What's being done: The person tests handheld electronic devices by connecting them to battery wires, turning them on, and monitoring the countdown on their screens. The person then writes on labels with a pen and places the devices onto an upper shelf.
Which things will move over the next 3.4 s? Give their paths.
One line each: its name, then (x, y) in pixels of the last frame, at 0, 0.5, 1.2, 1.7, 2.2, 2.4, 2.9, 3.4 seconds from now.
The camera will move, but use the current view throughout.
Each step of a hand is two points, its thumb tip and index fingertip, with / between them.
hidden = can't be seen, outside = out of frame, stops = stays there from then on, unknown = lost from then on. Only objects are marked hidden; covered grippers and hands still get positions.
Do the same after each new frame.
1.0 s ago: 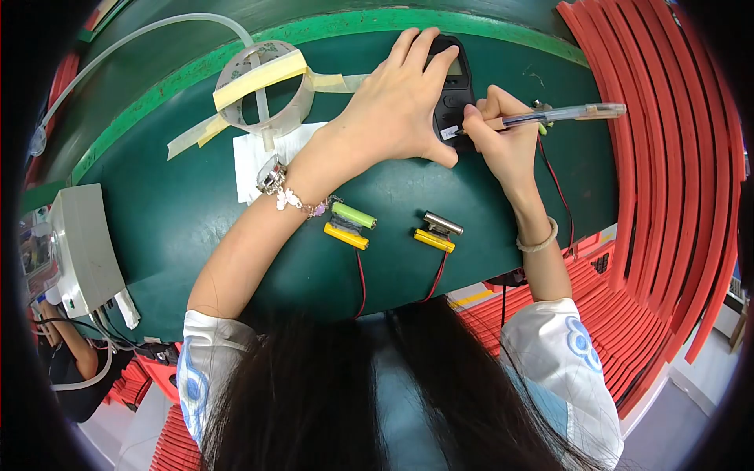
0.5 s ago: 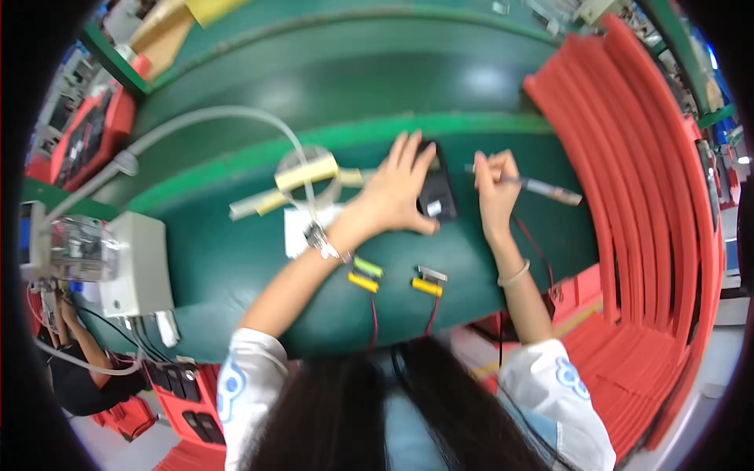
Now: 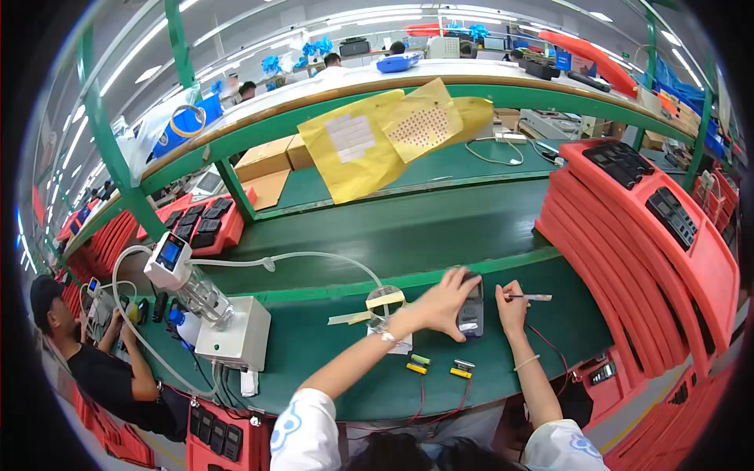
black handheld electronic device: (470, 305) (307, 76) hidden hidden hidden hidden hidden hidden
pen: (528, 297) (528, 294) (422, 325) (413, 333) (419, 308) (375, 341) (352, 345) (359, 366)
left hand: (460, 334)/(476, 274) (310, 91)/(296, 44) (420, 358)/(439, 361) (419, 361)/(423, 356) (376, 357)/(381, 355) (349, 353)/(347, 350) (336, 351)/(330, 347) (350, 367)/(341, 367)
right hand: (498, 285)/(504, 295) (497, 288)/(503, 298) (434, 316)/(423, 310) (420, 343)/(421, 314) (419, 324)/(411, 319) (394, 344)/(383, 334) (377, 346)/(367, 336) (376, 369)/(367, 360)

